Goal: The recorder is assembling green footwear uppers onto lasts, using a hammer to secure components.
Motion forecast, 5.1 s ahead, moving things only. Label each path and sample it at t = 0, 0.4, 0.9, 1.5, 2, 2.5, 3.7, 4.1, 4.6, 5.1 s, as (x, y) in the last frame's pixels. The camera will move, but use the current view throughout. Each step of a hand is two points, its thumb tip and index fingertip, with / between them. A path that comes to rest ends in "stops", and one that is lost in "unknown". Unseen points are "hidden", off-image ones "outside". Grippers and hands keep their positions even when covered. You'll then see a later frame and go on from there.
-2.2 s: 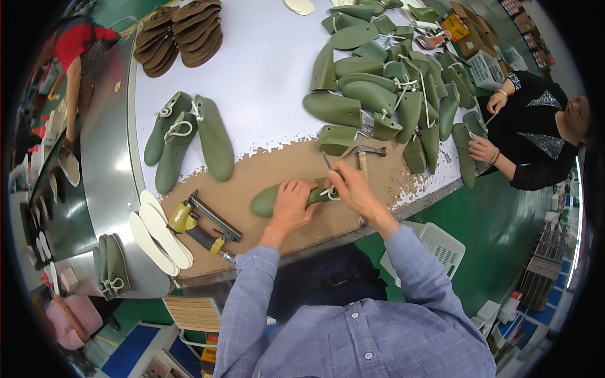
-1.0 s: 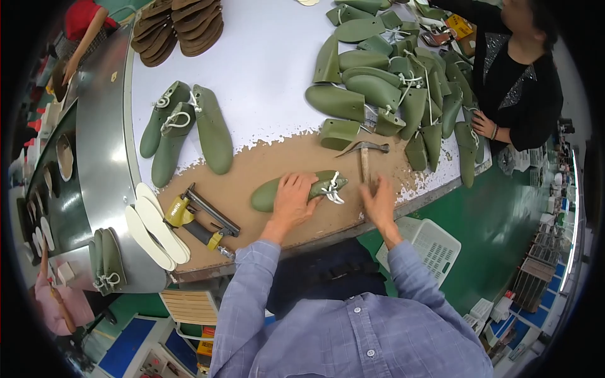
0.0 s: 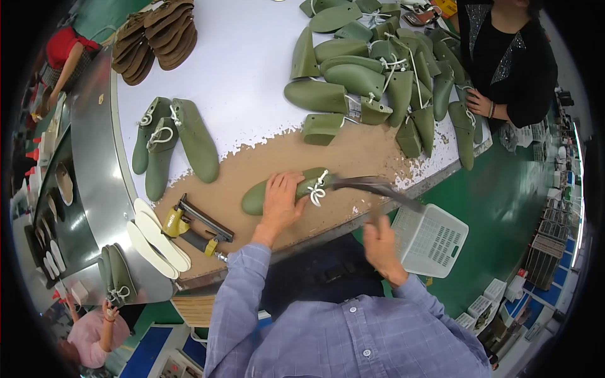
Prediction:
wooden-handled hammer: (375, 200) (347, 202) (367, 178) (371, 186) stops
olive green shoe last with cord: (285, 191) (279, 194) (195, 139) (181, 149) stops
olive green shoe last with cord and pin: (303, 57) (303, 57) (303, 57) (286, 93) (280, 117) (239, 139) (278, 191) stops
olive green two-piece shoe last: (316, 96) (316, 96) (316, 96) (316, 96) (298, 135) (312, 98) stops
left hand: (304, 199)/(301, 179) (300, 202)/(298, 182) (202, 136)/(182, 131) (279, 186)/(270, 171) (288, 221)/(266, 210) (311, 253)/(304, 222) (311, 198)/(303, 173) (298, 193)/(291, 176) stops
right hand: (362, 225)/(366, 218) (351, 222)/(354, 214) (367, 186)/(372, 181) (280, 186)/(277, 174) (278, 175)/(278, 158) (320, 244)/(306, 231) (455, 173)/(414, 181) (406, 148)/(387, 152) (323, 187)/(328, 184) (327, 179)/(329, 175)

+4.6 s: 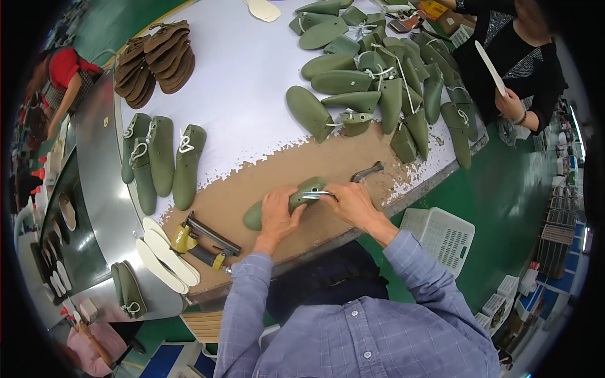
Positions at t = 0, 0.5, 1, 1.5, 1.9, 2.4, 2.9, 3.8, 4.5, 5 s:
wooden-handled hammer: (370, 178) (370, 178) (370, 178) (370, 178) (370, 178) (370, 178) (369, 186) (363, 237) (363, 240) (379, 189)
olive green shoe last with cord and pin: (285, 202) (283, 201) (283, 203) (286, 203) (286, 203) (286, 203) (289, 211) (289, 209) (290, 212) (304, 227)
left hand: (301, 207)/(295, 191) (303, 206)/(296, 189) (321, 214)/(311, 196) (308, 228)/(311, 224) (340, 255)/(340, 252) (340, 249)/(337, 245) (338, 241)/(337, 241) (341, 237)/(342, 241) (342, 240)/(339, 244) (375, 241)/(367, 238)
right hand: (324, 196)/(330, 193) (328, 188)/(330, 185) (329, 201)/(315, 196) (328, 225)/(319, 222) (351, 243)/(342, 237) (343, 231)/(343, 234) (381, 204)/(376, 186) (376, 242)/(369, 235) (379, 247)/(369, 239) (371, 241)/(365, 240)

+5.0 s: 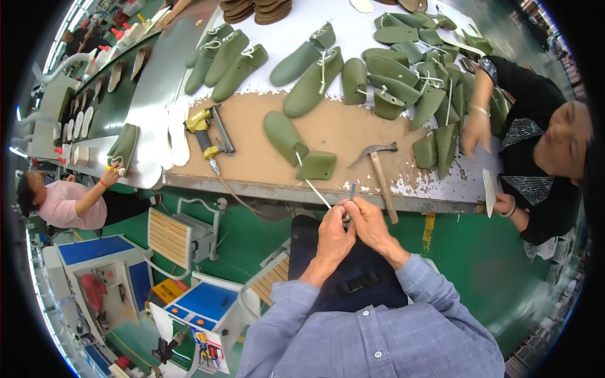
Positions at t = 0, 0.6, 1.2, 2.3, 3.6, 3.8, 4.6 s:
wooden-handled hammer: (380, 176) (380, 176) (380, 176) (380, 176) (380, 176) (380, 176) (396, 163)
olive green shoe last with cord and pin: (295, 148) (290, 125) (293, 137) stops
left hand: (353, 215)/(346, 208) (326, 158)/(326, 150) (306, 163)/(309, 145) (300, 165)/(304, 147) (307, 159)/(307, 140) stops
right hand: (347, 204)/(343, 206) (424, 119)/(407, 118) (342, 154)/(343, 150) (311, 158)/(315, 148) (324, 154)/(326, 146) (325, 153)/(327, 148) (387, 176)/(401, 163)

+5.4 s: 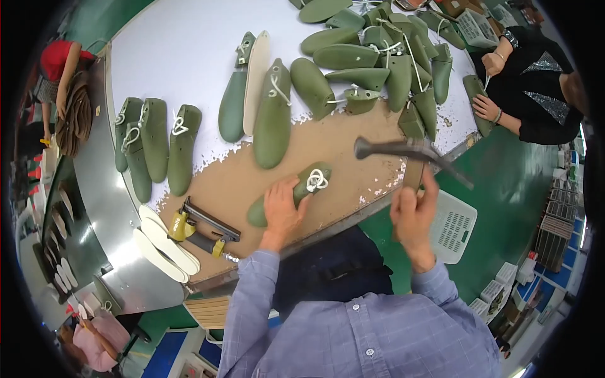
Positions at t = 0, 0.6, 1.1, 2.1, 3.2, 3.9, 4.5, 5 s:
wooden-handled hammer: (413, 168) (350, 195) (374, 153) (381, 154) stops
olive green shoe last with cord and pin: (288, 194) (282, 197) (208, 169) (196, 160) stops
olive green shoe last with cord: (273, 115) (273, 115) (273, 115) (257, 95) (273, 147) (267, 180) (280, 197) (289, 204)
teal green shoe last: (236, 92) (236, 92) (236, 92) (236, 92) (232, 82) (286, 121) stops
white insole: (255, 83) (255, 83) (255, 83) (255, 83) (208, 168) (239, 185) (250, 206) (257, 203)
left hand: (305, 198)/(295, 182) (299, 200)/(289, 185) (212, 171)/(196, 160) (265, 101)/(246, 88) (224, 193)/(214, 189) (238, 202)/(236, 195) (241, 221)/(249, 207) (239, 225)/(254, 205)
right hand: (380, 192)/(386, 166) (355, 206)/(349, 189) (377, 177)/(377, 158) (372, 180)/(376, 160) (234, 94)/(231, 74) (275, 157)/(261, 138) (289, 229)/(288, 195) (291, 237)/(295, 213)

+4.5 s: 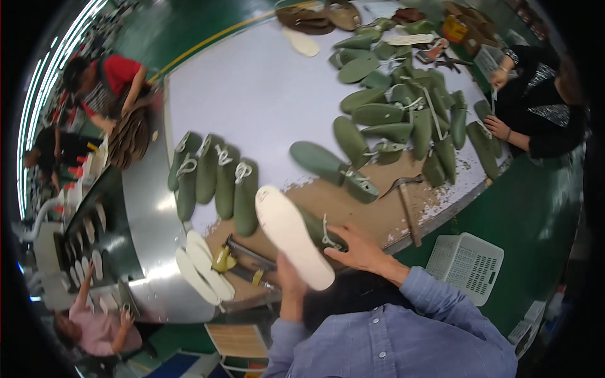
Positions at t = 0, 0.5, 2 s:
olive green shoe last with cord: (320, 232) (327, 238) (389, 284)
white insole: (294, 236) (299, 234) (366, 276)
white insole: hidden (271, 215) (284, 219)
left hand: (284, 250)/(292, 239) (282, 253)/(296, 238) (400, 313)/(395, 307)
right hand: (326, 259)/(326, 230) (326, 266)/(331, 246) (405, 289)/(388, 270)

